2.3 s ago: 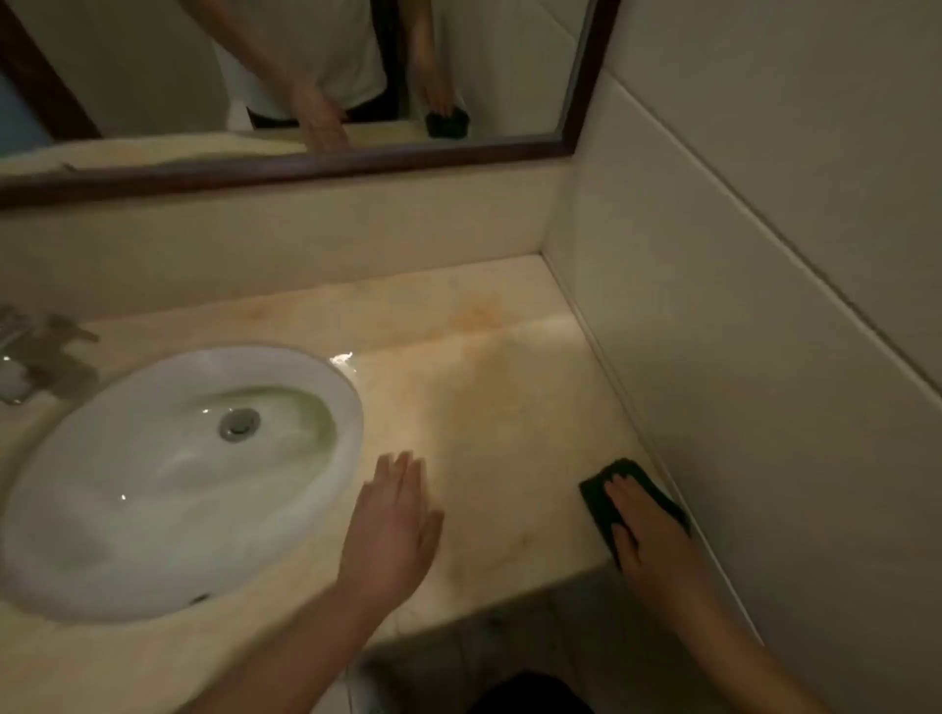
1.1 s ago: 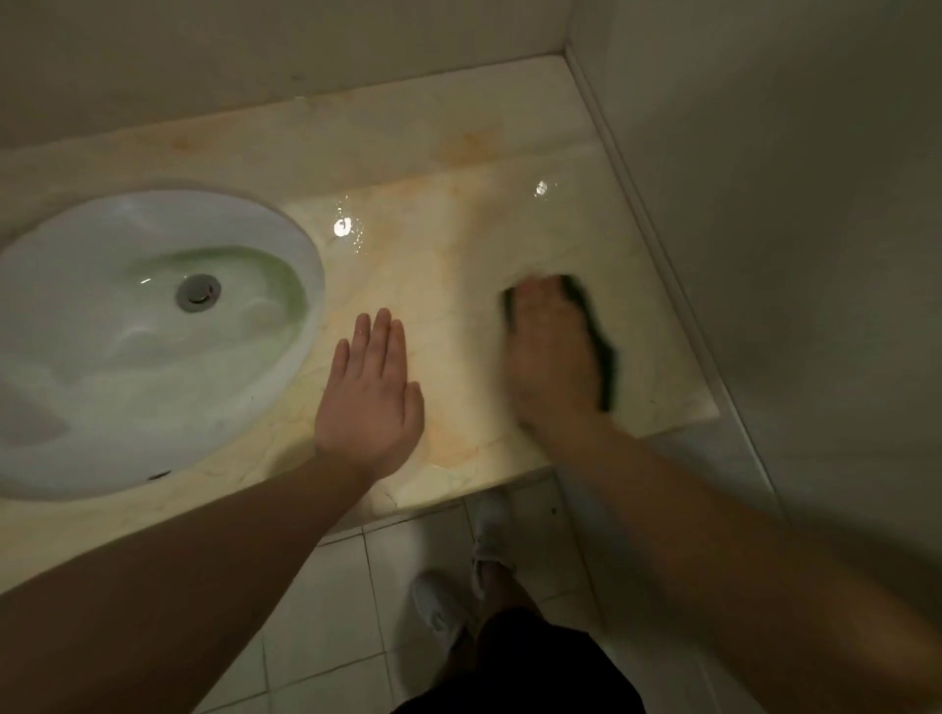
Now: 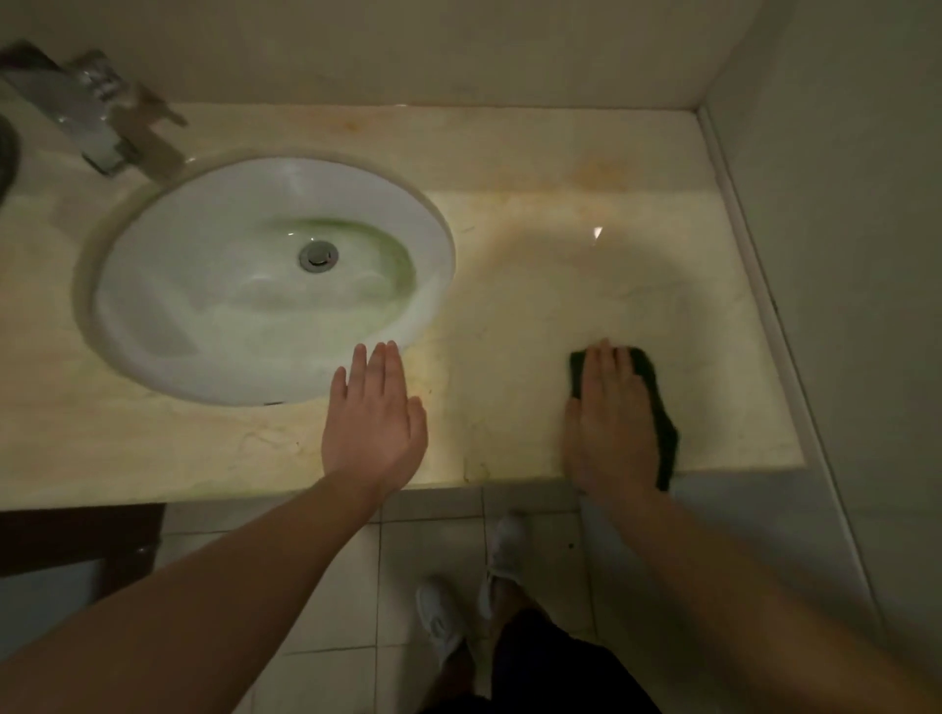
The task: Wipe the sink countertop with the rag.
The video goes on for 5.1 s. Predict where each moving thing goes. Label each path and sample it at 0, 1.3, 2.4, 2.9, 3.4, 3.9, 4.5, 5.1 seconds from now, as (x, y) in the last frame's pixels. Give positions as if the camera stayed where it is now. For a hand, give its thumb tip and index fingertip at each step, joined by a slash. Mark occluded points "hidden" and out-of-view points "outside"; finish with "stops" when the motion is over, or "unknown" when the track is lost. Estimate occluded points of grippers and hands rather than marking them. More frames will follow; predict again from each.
dark green rag: (624, 412) (605, 177) (509, 323) (549, 317) (548, 401) (433, 410) (147, 440) (20, 459)
left hand: (410, 398)/(385, 347) (509, 313)/(478, 264) (434, 332)/(393, 302) (436, 349)/(397, 316) (600, 393)/(550, 346) (477, 425)/(464, 361) (193, 453)/(197, 387) (65, 452)/(39, 398)
right hand: (579, 402)/(597, 361) (579, 163)/(587, 127) (483, 350)/(457, 312) (518, 327)/(507, 278) (622, 358)/(618, 314) (496, 393)/(521, 340) (326, 419)/(380, 377) (113, 430)/(161, 371)

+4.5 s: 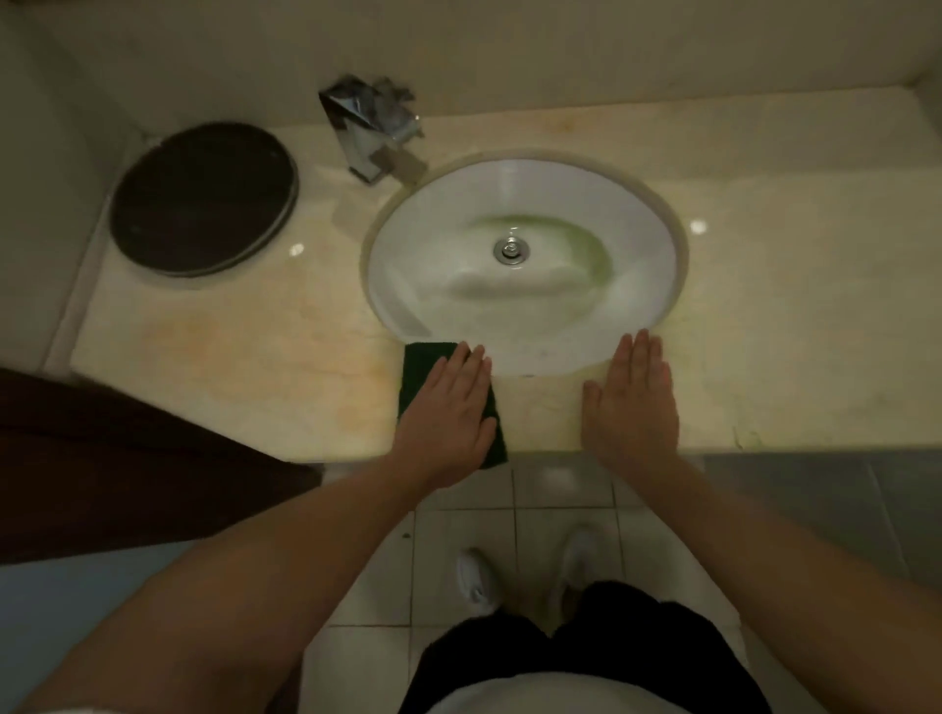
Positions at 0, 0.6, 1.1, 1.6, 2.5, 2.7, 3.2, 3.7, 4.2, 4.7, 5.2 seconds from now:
dark green rag: (449, 403) (353, 416) (162, 380) (276, 346) (348, 339) (334, 362) (293, 297) (352, 319) (136, 325) (348, 358) (396, 389)
left hand: (492, 415)/(480, 359) (391, 411)/(357, 368) (195, 364)/(148, 333) (312, 347)/(291, 298) (364, 346)/(338, 297) (343, 371)/(326, 315) (308, 298)/(271, 258) (358, 330)/(349, 276) (146, 321)/(86, 312) (355, 354)/(322, 316) (291, 360)/(259, 321)
right hand: (594, 388)/(633, 351) (424, 394)/(444, 346) (353, 343)/(375, 299) (356, 342)/(376, 299) (388, 355)/(402, 317) (393, 357)/(408, 319) (383, 358)/(393, 325) (389, 359)/(397, 325) (390, 359)/(397, 324) (392, 346)/(394, 311) (356, 384)/(368, 332)

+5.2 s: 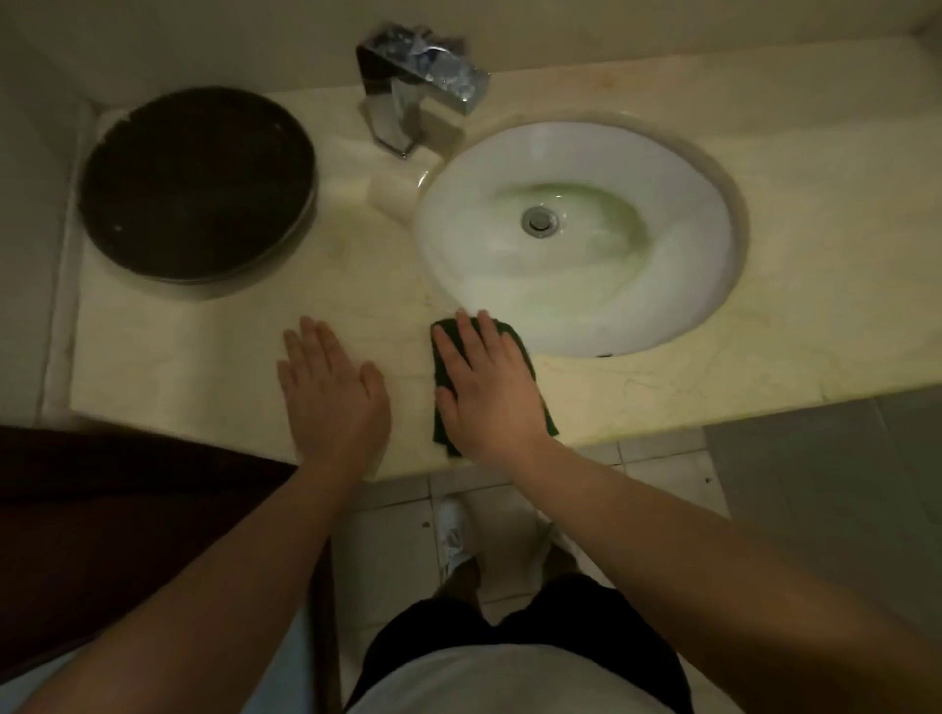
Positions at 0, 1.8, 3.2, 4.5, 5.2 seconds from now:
dark green rag: (489, 386) (495, 104) (697, 87) (626, 100) (654, 98)
left hand: (360, 367)/(313, 326) (481, 143)/(445, 107) (514, 129)/(476, 96) (462, 134)/(439, 124) unknown
right hand: (445, 385)/(446, 327) (462, 121)/(448, 94) (681, 60)/(721, 43) (624, 108)/(602, 78) (637, 100)/(627, 74)

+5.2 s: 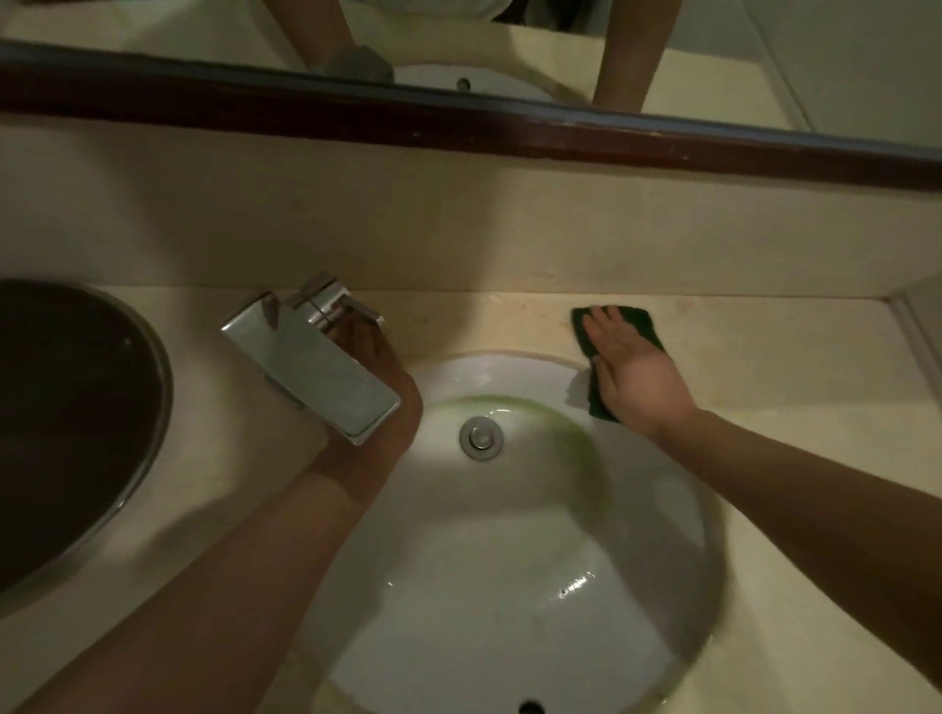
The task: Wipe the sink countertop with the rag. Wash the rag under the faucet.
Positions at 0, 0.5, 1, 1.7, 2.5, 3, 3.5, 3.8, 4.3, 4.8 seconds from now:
dark green rag: (618, 356) (443, 330) (717, 407) outside outside (221, 712) outside outside (541, 564) (717, 554)
right hand: (599, 356)/(590, 317) (399, 348)/(377, 317) (697, 401)/(697, 360) outside outside/(338, 678) outside/(322, 677) outside (505, 656)/(484, 686) (774, 392)/(751, 413) unknown

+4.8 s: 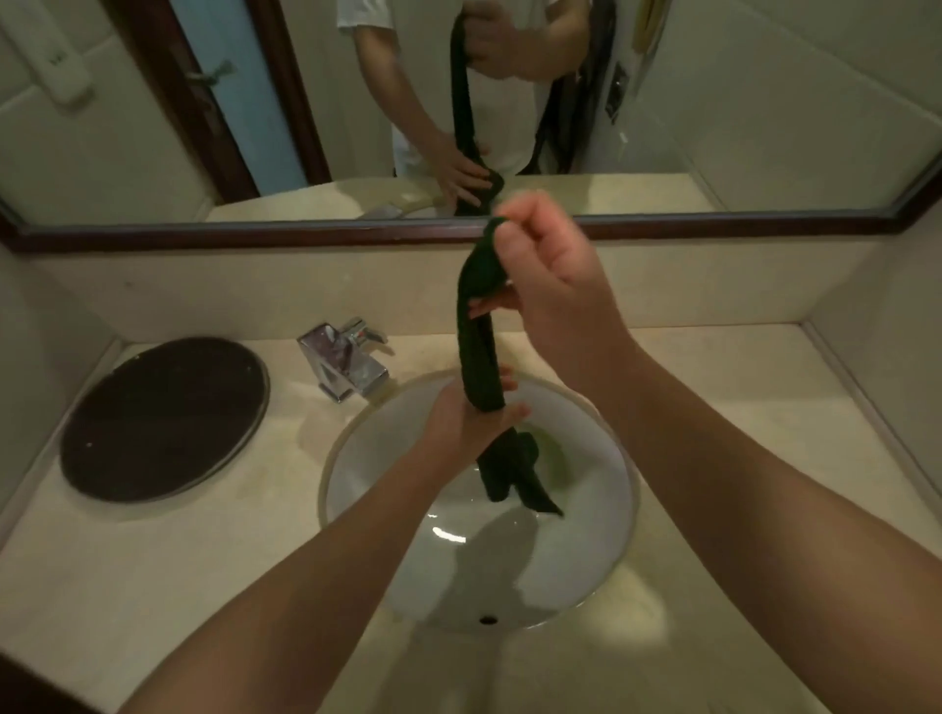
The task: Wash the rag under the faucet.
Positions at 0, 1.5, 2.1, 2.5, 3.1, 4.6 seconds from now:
dark green rag: (484, 375) (411, 429) (400, 430) (401, 431) (404, 431) (396, 416)
left hand: (529, 407)/(514, 385) (383, 391)/(408, 392) (369, 379)/(387, 379) unknown
right hand: (494, 232)/(486, 243) (424, 341)/(420, 363) (420, 417)/(394, 426) unknown

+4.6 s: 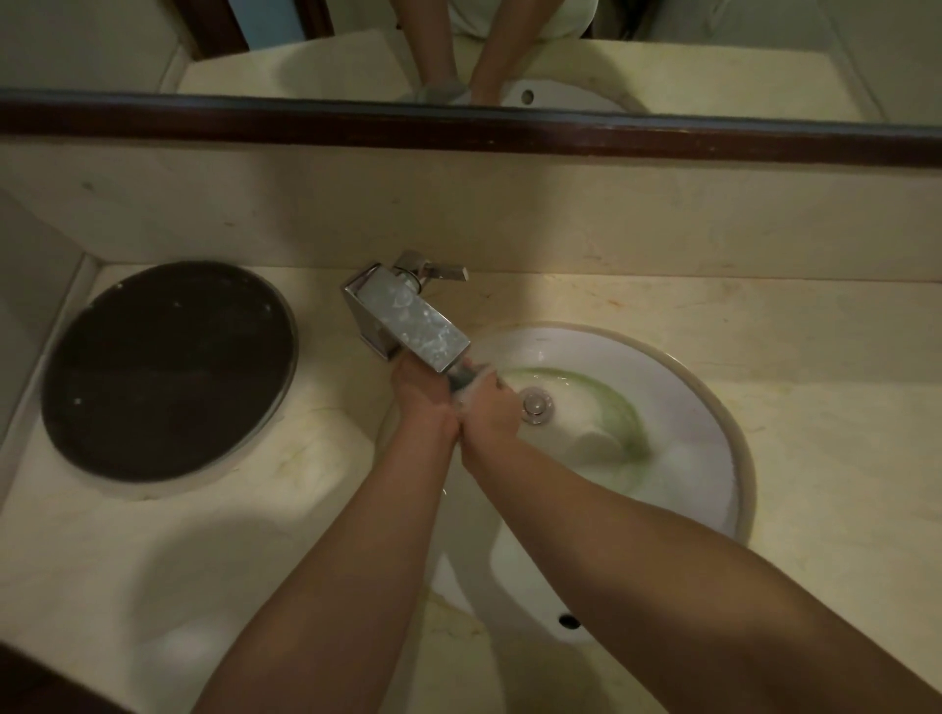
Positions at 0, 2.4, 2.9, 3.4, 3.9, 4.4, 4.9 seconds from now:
dark green rag: (462, 386) (468, 402) (466, 404) (467, 406) (483, 413) (491, 423) (559, 447)
left hand: (426, 346)/(442, 343) (435, 334)/(450, 347) (452, 355)/(460, 353) (432, 342)/(434, 354) (449, 339)/(460, 351) (460, 358)/(468, 368) (535, 367)/(545, 402)
right hand: (494, 371)/(469, 379) (484, 376)/(470, 383) (474, 379)/(460, 382) (467, 385)/(464, 384) (459, 277)/(449, 265) (516, 339)/(506, 344) (529, 440)/(491, 441)

